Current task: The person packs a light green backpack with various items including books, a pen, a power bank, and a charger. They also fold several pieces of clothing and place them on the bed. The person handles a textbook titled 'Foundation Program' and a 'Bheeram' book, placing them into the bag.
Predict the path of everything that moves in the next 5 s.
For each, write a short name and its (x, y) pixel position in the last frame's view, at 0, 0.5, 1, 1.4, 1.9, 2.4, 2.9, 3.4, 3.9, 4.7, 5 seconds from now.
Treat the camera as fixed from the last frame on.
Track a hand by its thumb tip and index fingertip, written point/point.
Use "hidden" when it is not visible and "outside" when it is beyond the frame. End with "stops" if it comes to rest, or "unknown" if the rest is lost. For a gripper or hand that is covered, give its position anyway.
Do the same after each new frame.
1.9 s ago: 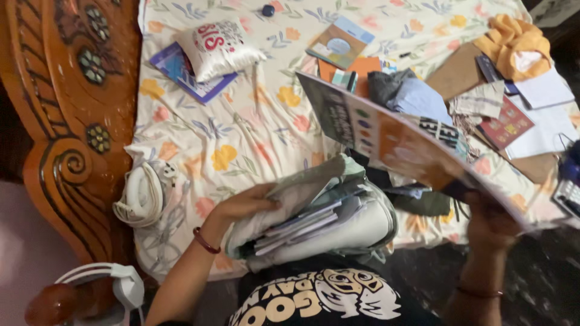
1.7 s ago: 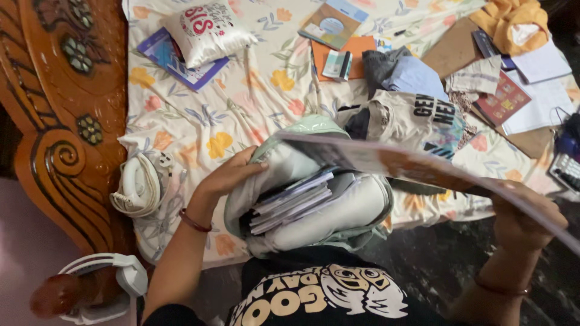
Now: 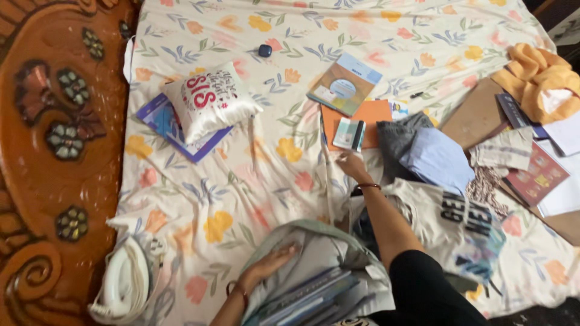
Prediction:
light green backpack: (313, 276) (308, 261) (325, 274) (331, 309) (331, 309) (340, 316) (338, 301) (323, 270) (316, 253) (339, 285) (338, 301)
small teal and white pack with black stripe: (349, 134) (343, 128) (303, 175) (314, 261) (342, 305) outside hidden hidden hidden hidden hidden
orange notebook: (358, 124) (358, 124) (358, 124) (358, 124) (358, 124) (358, 124) (358, 124) (358, 124) (357, 122) (355, 198) outside
left hand: (292, 253)/(297, 249) (275, 235)/(292, 244) (284, 229)/(291, 222) (306, 258)/(309, 248) (326, 289)/(316, 265) (302, 291)/(295, 275) (297, 277)/(293, 270) (290, 264)/(283, 250) (287, 258)/(284, 253) (287, 268)/(253, 252) (285, 271)/(266, 257)
right hand: (331, 163)/(337, 159) (340, 134)/(356, 126) (311, 179)/(308, 178) (324, 254)/(318, 250) outside/(370, 314) outside outside (335, 155)/(336, 155) (334, 136)/(333, 137) (421, 245)/(428, 235) outside

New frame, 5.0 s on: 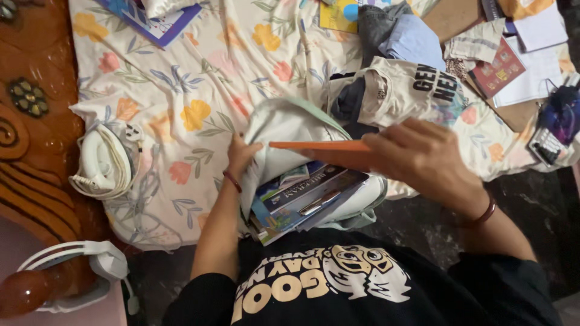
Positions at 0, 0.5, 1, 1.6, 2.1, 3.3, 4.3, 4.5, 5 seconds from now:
light green backpack: (308, 168) (317, 169) (315, 176) (305, 179) (303, 177) (269, 155) stops
orange notebook: (331, 152) (311, 191) (288, 188) (266, 183) stops
light blue pen: hidden hidden hidden hidden hidden (276, 22) (243, 26) (230, 33) (227, 43)
left hand: (263, 144)/(244, 134) (279, 143)/(266, 127) (281, 150)/(269, 134) (267, 163)/(282, 147) (278, 163)/(272, 153) (240, 81)/(240, 85) (228, 66)/(227, 63) (222, 59)/(218, 55) (199, 27)/(198, 29)
right hand: (371, 155)/(369, 138) (289, 234)/(288, 229) (308, 210)/(310, 190) (314, 149)/(314, 124) (305, 109)/(309, 113) (281, 32)/(285, 25) (247, 39)/(251, 37) (228, 55)/(235, 52) (242, 51)/(250, 61)

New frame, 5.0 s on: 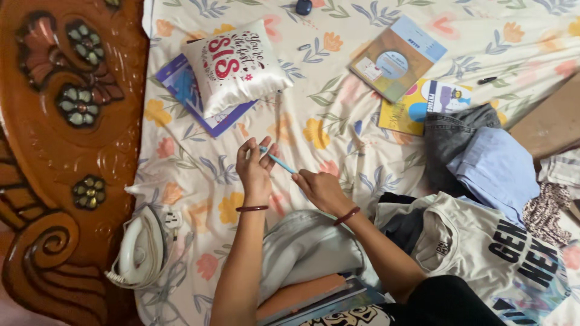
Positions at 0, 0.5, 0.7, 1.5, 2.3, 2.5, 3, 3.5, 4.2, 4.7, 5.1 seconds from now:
light green backpack: (313, 261) (313, 261) (313, 261) (313, 261) (313, 261) (313, 261) (313, 261) (313, 261) (313, 261) (317, 241) (332, 270)
blue and tan Allen book: (398, 59) (398, 59) (398, 59) (396, 55) (281, 171) (274, 175) (271, 185) hidden hidden hidden hidden
yellow physics notebook: (422, 106) (422, 106) (422, 106) (422, 106) (422, 106) (424, 104) (321, 125) (280, 175) (357, 239) outside outside
light blue pen: (280, 162) (285, 164) (293, 173) (263, 162) hidden hidden hidden hidden hidden (268, 266) outside
left hand: (254, 144)/(254, 141) (276, 152)/(277, 148) (276, 152)/(279, 151) (275, 156)/(269, 158) (272, 153)/(267, 151) (258, 159)/(255, 158) (231, 177)/(247, 175) (263, 171)/(258, 166) (324, 251)/(318, 243) (284, 283)/(271, 274) outside
right hand: (295, 177)/(302, 183) (296, 174)/(302, 186) (299, 164)/(296, 179) (399, 77)/(408, 75) (387, 115)/(390, 114) (403, 120)/(402, 120) (342, 146)/(339, 139) (307, 190)/(313, 180) (398, 269)/(392, 256) outside outside

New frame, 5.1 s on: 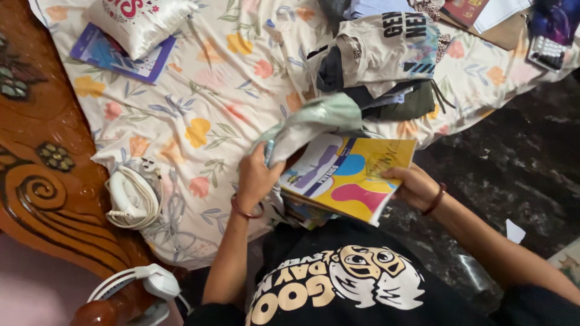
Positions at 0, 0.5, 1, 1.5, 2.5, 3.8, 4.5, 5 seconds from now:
light green backpack: (308, 145) (312, 157) (321, 167) (315, 161) stops
yellow physics notebook: (349, 176) (325, 192) hidden hidden hidden hidden hidden hidden
light blue pen: (269, 150) (301, 176) (274, 195) (271, 149) outside outside outside outside
white satin SIS cushion: (140, 16) (140, 16) (140, 16) (140, 16) (147, 10) (249, 5) (260, 5) (260, 5)
Foundation Program textbook stacked with purple book: (122, 54) (122, 54) (122, 54) (122, 54) (122, 54) (133, 32) (189, 104) (198, 118)
left hand: (280, 159)/(269, 146) (316, 194)/(308, 173) (289, 154)/(295, 163) (247, 97)/(232, 97) (159, 99)/(160, 105) (133, 64)/(137, 70) (206, 133)/(193, 135) (178, 142)/(176, 153)
right hand: (388, 173)/(380, 167) (357, 165)/(357, 150) (359, 181)/(350, 167) (264, 127)/(258, 126) outside/(193, 0) outside outside outside

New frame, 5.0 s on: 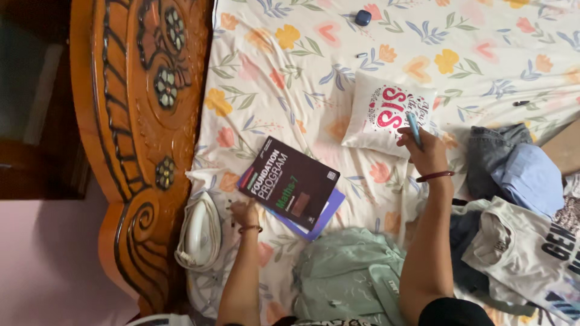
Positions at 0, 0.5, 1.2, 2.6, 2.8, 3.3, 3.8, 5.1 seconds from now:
light green backpack: (349, 276) (349, 276) (349, 276) (349, 276) (349, 276) (349, 276) (384, 283) outside
light blue pen: (414, 129) (435, 151) (439, 202) (452, 240) (432, 215) (402, 235) stops
Foundation Program textbook stacked with purple book: (290, 186) (296, 183) (457, 257) (320, 218) (326, 216) (318, 217) (319, 212) outside
left hand: (257, 193)/(247, 200) (281, 181)/(270, 188) (393, 214)/(379, 214) (305, 234)/(294, 230) (307, 237)/(298, 237) (292, 243)/(288, 243) (303, 228)/(286, 234) outside
right hand: (405, 137)/(402, 132) (426, 159)/(422, 151) (428, 213)/(426, 204) (453, 256)/(449, 249) (440, 222)/(442, 207) outside/(487, 293) outside/(473, 319) outside

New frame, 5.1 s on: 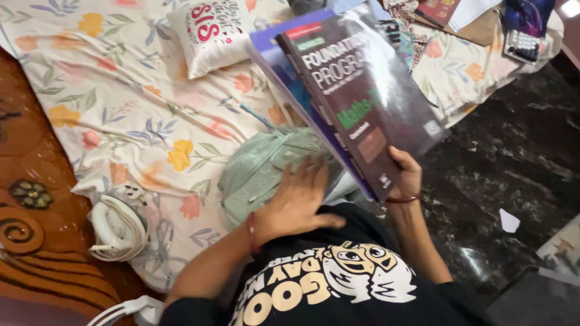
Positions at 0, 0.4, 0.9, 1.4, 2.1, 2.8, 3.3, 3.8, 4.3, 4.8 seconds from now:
light green backpack: (276, 177) (300, 163) (293, 144) (284, 168) (284, 181) (293, 167) (289, 138) (278, 130) (278, 132) (288, 139)
Foundation Program textbook stacked with purple book: (353, 100) (434, 124) (366, 206) (394, 211) (330, 218) (224, 150) stops
left hand: (332, 205)/(322, 161) (260, 124)/(256, 115) (276, 108)/(270, 101) (306, 152)/(305, 132) (313, 143)/(304, 145) (271, 227)/(256, 216) (251, 188)/(239, 190) (249, 193)/(252, 202) (244, 198)/(243, 205) (244, 199)/(229, 202)
right hand: (394, 150)/(378, 139) (481, 182)/(456, 164) (429, 210)/(419, 207) (451, 210)/(444, 199) (337, 201)/(331, 191) (348, 186)/(371, 139) (284, 127)/(309, 74) (280, 98)/(285, 71) (348, 110)/(357, 105) (366, 117)/(354, 122)

